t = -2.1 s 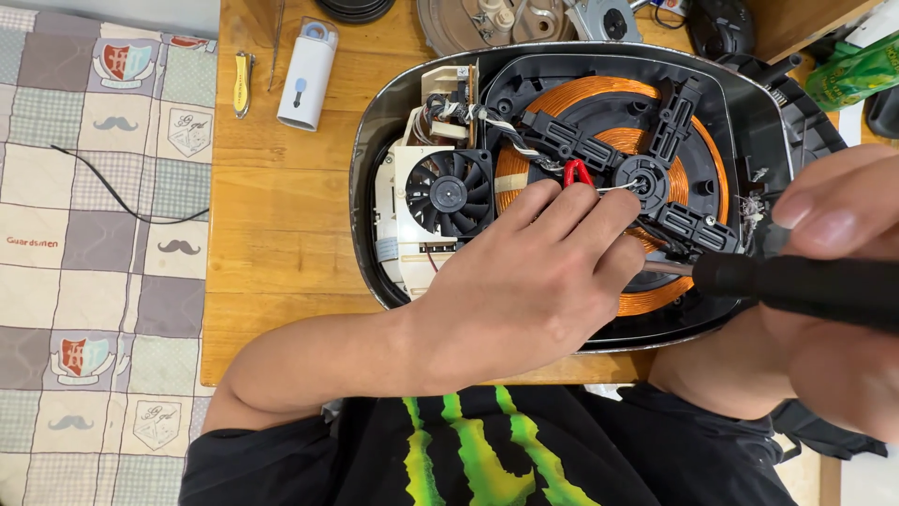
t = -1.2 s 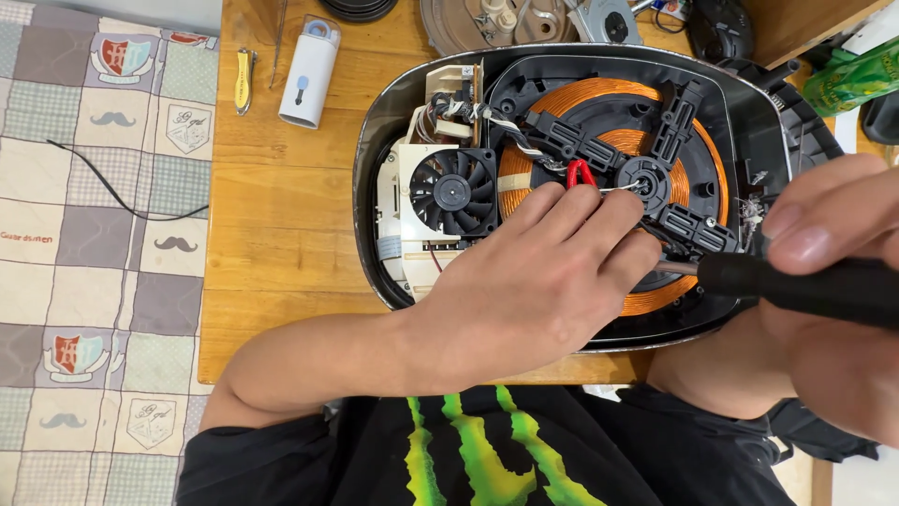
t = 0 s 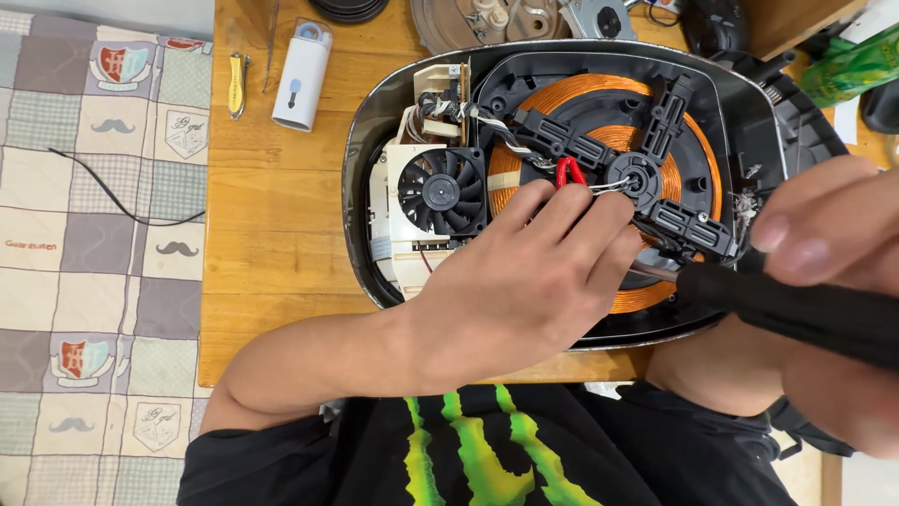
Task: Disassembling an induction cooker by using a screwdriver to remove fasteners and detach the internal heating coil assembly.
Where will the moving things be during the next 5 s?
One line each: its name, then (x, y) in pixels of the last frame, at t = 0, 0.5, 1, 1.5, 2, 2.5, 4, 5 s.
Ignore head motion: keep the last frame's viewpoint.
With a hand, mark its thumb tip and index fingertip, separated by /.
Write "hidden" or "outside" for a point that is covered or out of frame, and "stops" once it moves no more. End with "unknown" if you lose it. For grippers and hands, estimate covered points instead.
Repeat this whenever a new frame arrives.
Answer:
black-handled screwdriver: (775, 304) (780, 302) (781, 289) (780, 296) (781, 275) (780, 278) (811, 331) (783, 298)
left hand: (632, 253)/(607, 246) (620, 243)/(597, 250) (631, 245)/(598, 244) (628, 249)/(601, 238) (598, 243)/(599, 246) (627, 252)/(611, 238) (612, 239)/(602, 250) (603, 245)/(610, 245)
right hand: (813, 386)/(757, 295) (773, 412)/(720, 309) (888, 391)/(808, 291) (862, 385)/(784, 279) (892, 393)/(803, 277) (878, 382)/(790, 268) outside/(861, 344) outside/(815, 302)

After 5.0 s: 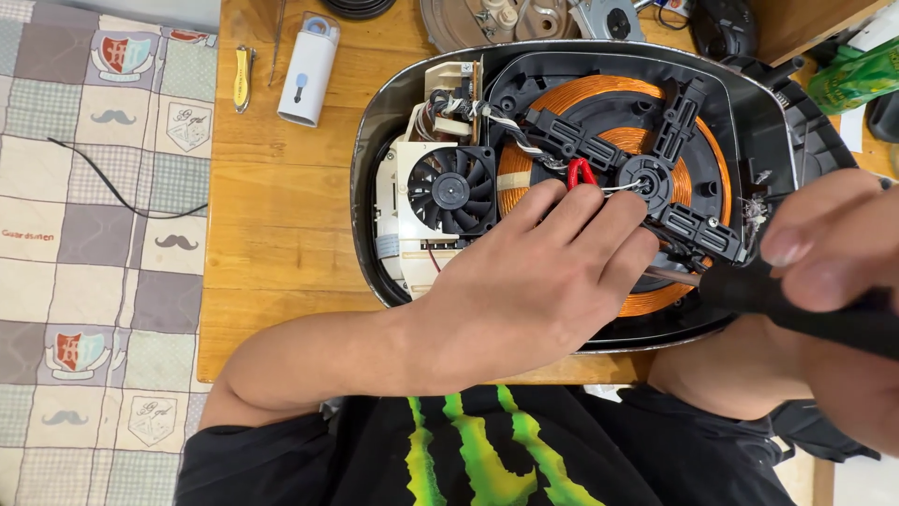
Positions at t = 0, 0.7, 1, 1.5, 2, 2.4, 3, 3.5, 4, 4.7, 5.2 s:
black-handled screwdriver: (789, 305) (790, 307) (807, 327) (798, 335) (788, 310) (790, 296) (786, 259) (789, 248) (784, 277) (787, 244) (782, 256)
left hand: (609, 248)/(616, 248) (620, 250)/(618, 248) (616, 243)/(615, 257) (612, 248)/(614, 257) (630, 250)/(618, 252) (615, 251)/(611, 259) (615, 250)/(613, 254) (612, 252)/(611, 256) (612, 257)/(612, 254) (610, 257)/(608, 255) (619, 254)/(604, 253)
right hand: outside/(821, 309) outside/(834, 317) outside/(863, 337) (859, 326)/(823, 347) outside/(798, 304) (839, 319)/(870, 307) (854, 335)/(870, 310) (862, 324)/(868, 284) (852, 341)/(850, 290) (875, 367)/(857, 297) (875, 397)/(850, 311)

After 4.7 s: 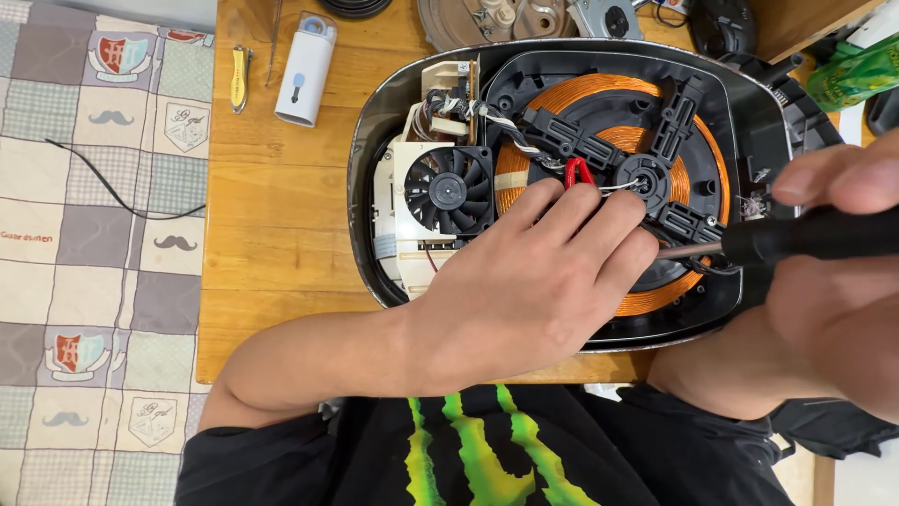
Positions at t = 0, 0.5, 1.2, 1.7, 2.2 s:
black-handled screwdriver: (798, 238) (792, 250) (795, 257) (797, 257) (793, 287)
right hand: (890, 362)/(871, 291) (889, 392)/(864, 305) (897, 405)/(861, 299) outside/(854, 287) (881, 425)/(832, 289)

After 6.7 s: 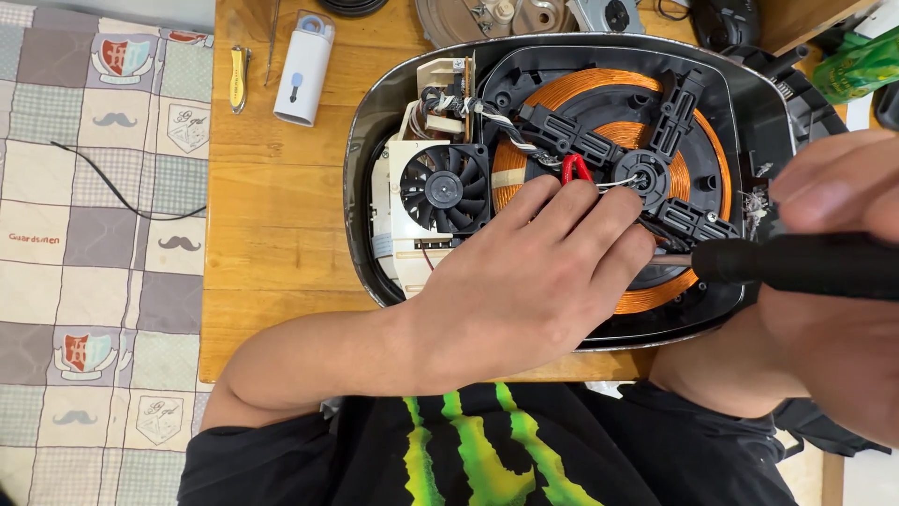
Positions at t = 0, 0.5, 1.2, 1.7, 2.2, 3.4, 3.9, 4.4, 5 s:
black-handled screwdriver: hidden (790, 268) (794, 280) (789, 270) (794, 281) hidden hidden (801, 282) (803, 281)

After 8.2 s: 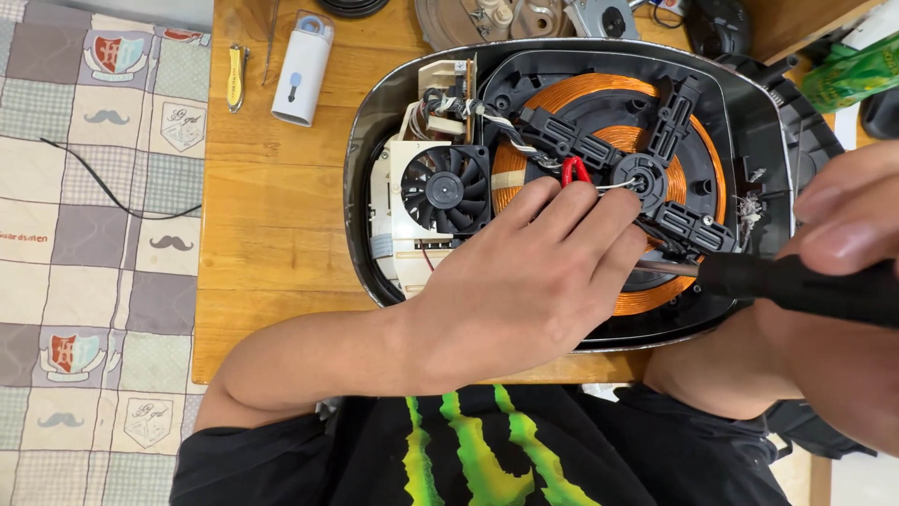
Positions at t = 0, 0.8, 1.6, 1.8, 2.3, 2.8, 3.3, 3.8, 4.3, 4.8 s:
black-handled screwdriver: (788, 282) (791, 290) (793, 291) (792, 289) (797, 285) (794, 282) (793, 264) stops
right hand: outside/(853, 275) (619, 264)/(589, 216) (773, 269)/(778, 246) (767, 226)/(779, 219) outside/(865, 285) outside/(868, 277) outside/(858, 255) outside/(857, 270) outside/(849, 256) outside/(837, 228)

